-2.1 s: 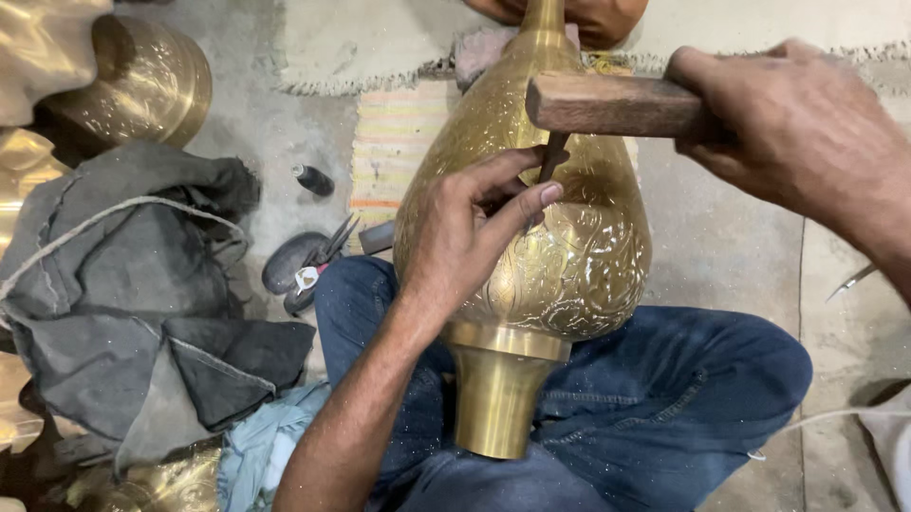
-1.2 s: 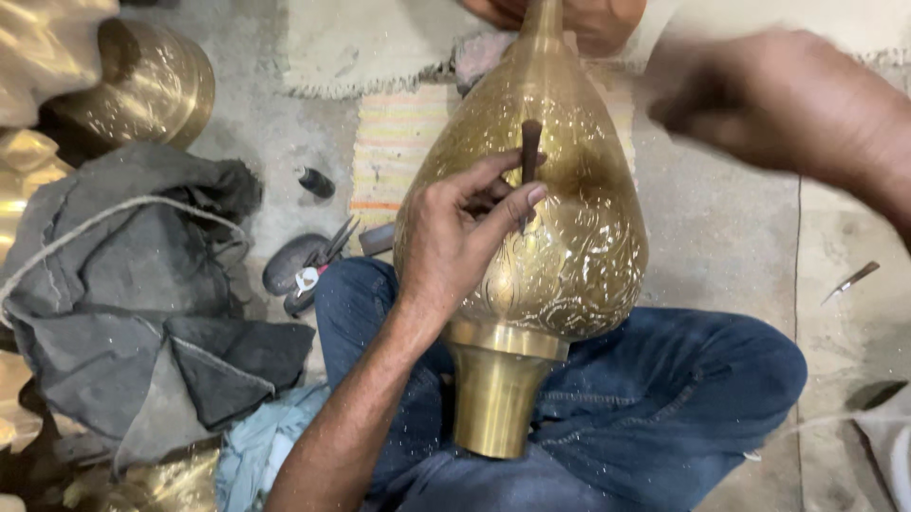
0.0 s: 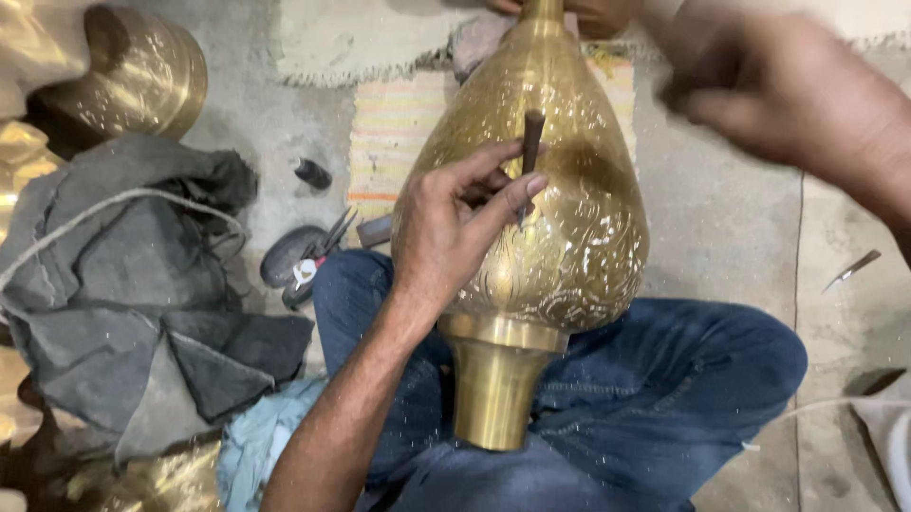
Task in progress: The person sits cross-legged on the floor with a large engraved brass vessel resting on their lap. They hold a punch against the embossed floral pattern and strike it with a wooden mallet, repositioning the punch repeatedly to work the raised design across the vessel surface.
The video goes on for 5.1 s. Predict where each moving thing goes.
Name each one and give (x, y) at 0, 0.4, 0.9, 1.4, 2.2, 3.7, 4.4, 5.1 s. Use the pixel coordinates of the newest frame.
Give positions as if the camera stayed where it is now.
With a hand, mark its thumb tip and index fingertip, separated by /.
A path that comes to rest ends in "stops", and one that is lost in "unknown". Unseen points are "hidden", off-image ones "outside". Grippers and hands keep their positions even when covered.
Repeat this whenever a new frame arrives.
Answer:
wooden mallet: (683, 43) (710, 26) (676, 47) (596, 109) (638, 184) (764, 136) (696, 145) (661, 183)
dark metal punch: (528, 159) (531, 159) (533, 162) (532, 167) (556, 197) stops
left hand: (533, 185)/(519, 150) (536, 187)/(521, 151) (534, 192)/(522, 155) (534, 197)/(525, 179) (543, 225)/(559, 185) stops
right hand: (667, 114)/(672, 96) (680, 90)/(712, 68) (656, 126)/(696, 124) (648, 134)/(661, 100) (678, 219)/(684, 188) (700, 187)/(734, 175) (718, 188)/(749, 155) (693, 224)/(705, 187)

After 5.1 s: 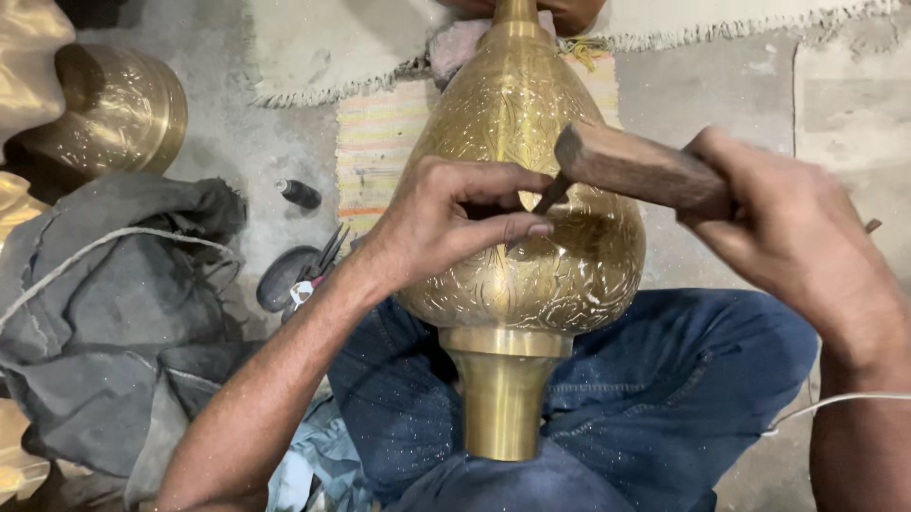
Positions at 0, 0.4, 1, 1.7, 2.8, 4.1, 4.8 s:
wooden mallet: (652, 174) (690, 128) (691, 143) (744, 141) outside (576, 80) (587, 15)
dark metal punch: (548, 199) (549, 192) (549, 195) (548, 198) (509, 168) stops
left hand: (539, 228)/(548, 186) (539, 224)/(550, 183) (534, 222)/(548, 183) (529, 228)/(543, 193) (523, 194)/(504, 164) (524, 197)/(508, 170) (524, 194)/(507, 162)
right hand: (688, 213)/(697, 174) (721, 152)/(738, 125) (710, 185)/(714, 164) (692, 181)/(726, 144) (651, 72)/(671, 32) (664, 77)/(658, 51) (632, 106)/(624, 75)

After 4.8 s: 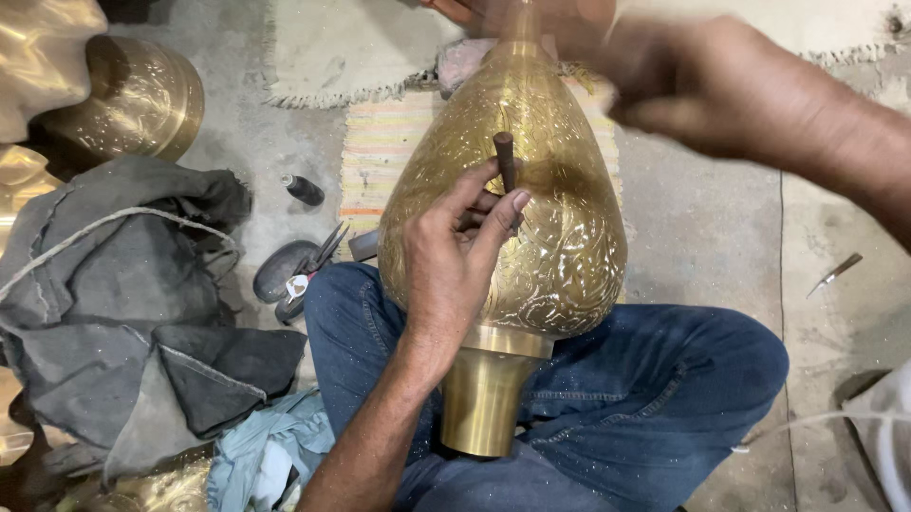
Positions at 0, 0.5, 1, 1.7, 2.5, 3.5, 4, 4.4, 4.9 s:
wooden mallet: (584, 40) (583, 110) (668, 24) (584, 72) (589, 108) (577, 87) (575, 82) (574, 120) (577, 118)
right hand: (622, 126)/(615, 97) (658, 109)/(659, 84) (649, 90)/(687, 84) (644, 97)/(662, 76) (666, 127)/(655, 91) (636, 106)/(640, 67) (642, 98)/(651, 58) (662, 125)/(656, 92) (657, 119)/(656, 90)

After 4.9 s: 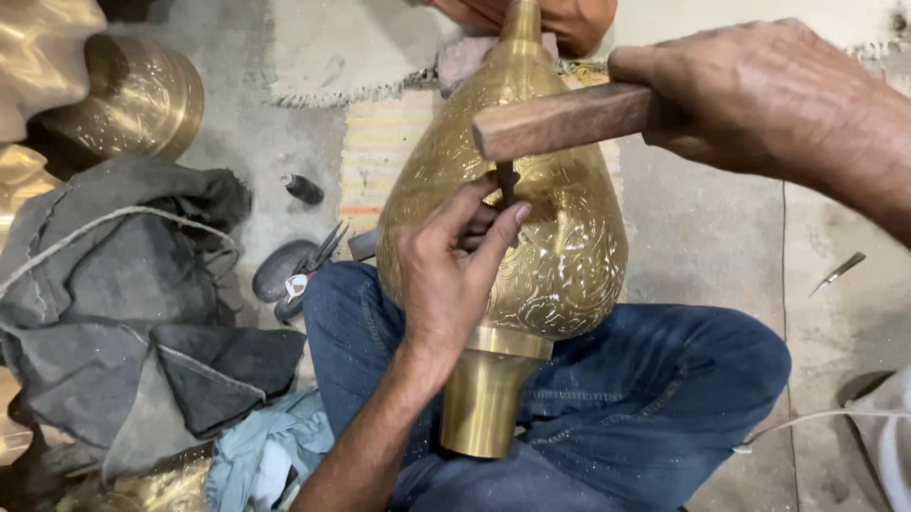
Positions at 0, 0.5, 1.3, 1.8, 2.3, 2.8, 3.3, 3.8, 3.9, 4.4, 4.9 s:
wooden mallet: (576, 118) (671, 28) (637, 41) (649, 51) (668, 60) (661, 98) (665, 100) (687, 94) (604, 129) (613, 132) (610, 119)
right hand: (657, 118)/(656, 89) (638, 37)/(657, 34) (637, 101)/(658, 75) (623, 115)/(645, 85) (648, 131)/(683, 130) (656, 157)/(650, 140) (659, 162)/(650, 143) (647, 130)/(663, 135) (667, 151)/(663, 119) (665, 146)/(671, 112) (673, 143)/(677, 100)

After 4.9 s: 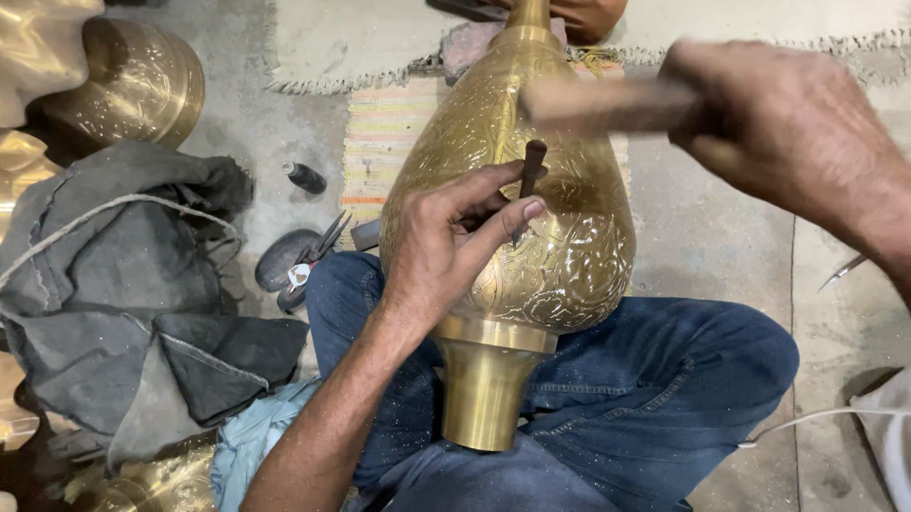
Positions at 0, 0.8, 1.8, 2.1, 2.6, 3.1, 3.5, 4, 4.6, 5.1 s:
wooden mallet: (621, 107) (668, 60) (698, 70) (613, 135) (624, 136) (628, 138) (606, 166) (707, 42) (597, 134) (596, 131)
dark metal punch: (528, 182) (531, 184) (532, 183) (535, 190) (532, 189) (532, 193) (506, 191) stops
left hand: (532, 215)/(521, 175) (533, 216)/(524, 175) (535, 214)/(526, 174) (537, 219)/(529, 178) (534, 219)/(523, 177) (526, 220)/(525, 188) (516, 220)/(501, 178) stops
right hand: (686, 133)/(692, 88) (658, 132)/(668, 82) (657, 132)/(667, 101) (667, 159)/(679, 126) (684, 156)/(696, 124) (683, 146)/(699, 123) (645, 187)/(636, 148) (643, 108)/(670, 73) (673, 160)/(675, 118) (663, 152)/(674, 119)

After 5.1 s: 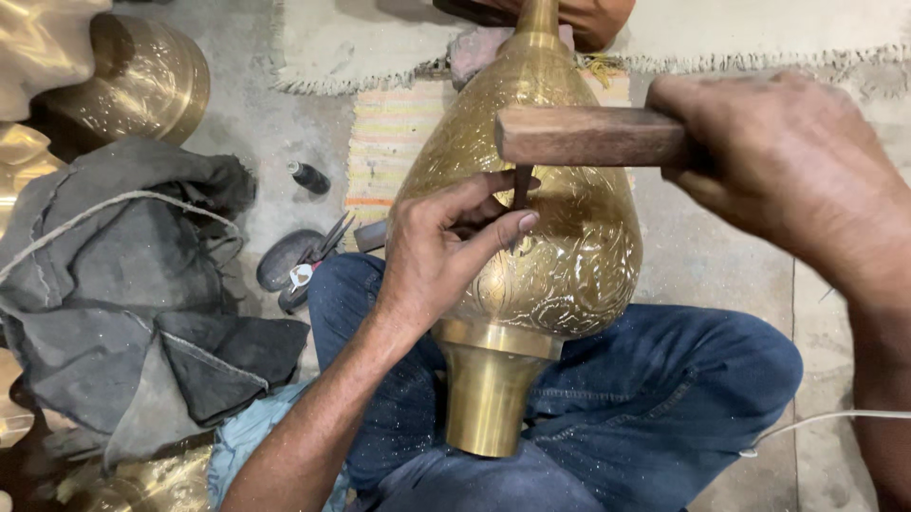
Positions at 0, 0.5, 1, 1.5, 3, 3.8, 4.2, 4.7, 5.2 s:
wooden mallet: (604, 138) (607, 126) (635, 137) (618, 153) (540, 177) (597, 120) (663, 30) (604, 69) (611, 80)
dark metal punch: (520, 193) (521, 191) (522, 189) (523, 200) (442, 214) (529, 189) (528, 187) (533, 185) (534, 183)
left hand: (525, 223)/(513, 185) (528, 221)/(514, 184) (526, 223)/(519, 179) (528, 229)/(521, 185) (463, 227)/(451, 188) (537, 212)/(527, 181) (535, 209)/(522, 182) (542, 209)/(530, 179) (540, 211)/(528, 175)
right hand: (670, 160)/(682, 128) (682, 134)/(696, 105) (671, 164)/(679, 133) (685, 178)/(707, 147) (547, 265)/(590, 166) (635, 158)/(629, 99) (663, 89)/(683, 49) (657, 108)/(676, 73) (653, 122)/(663, 101)

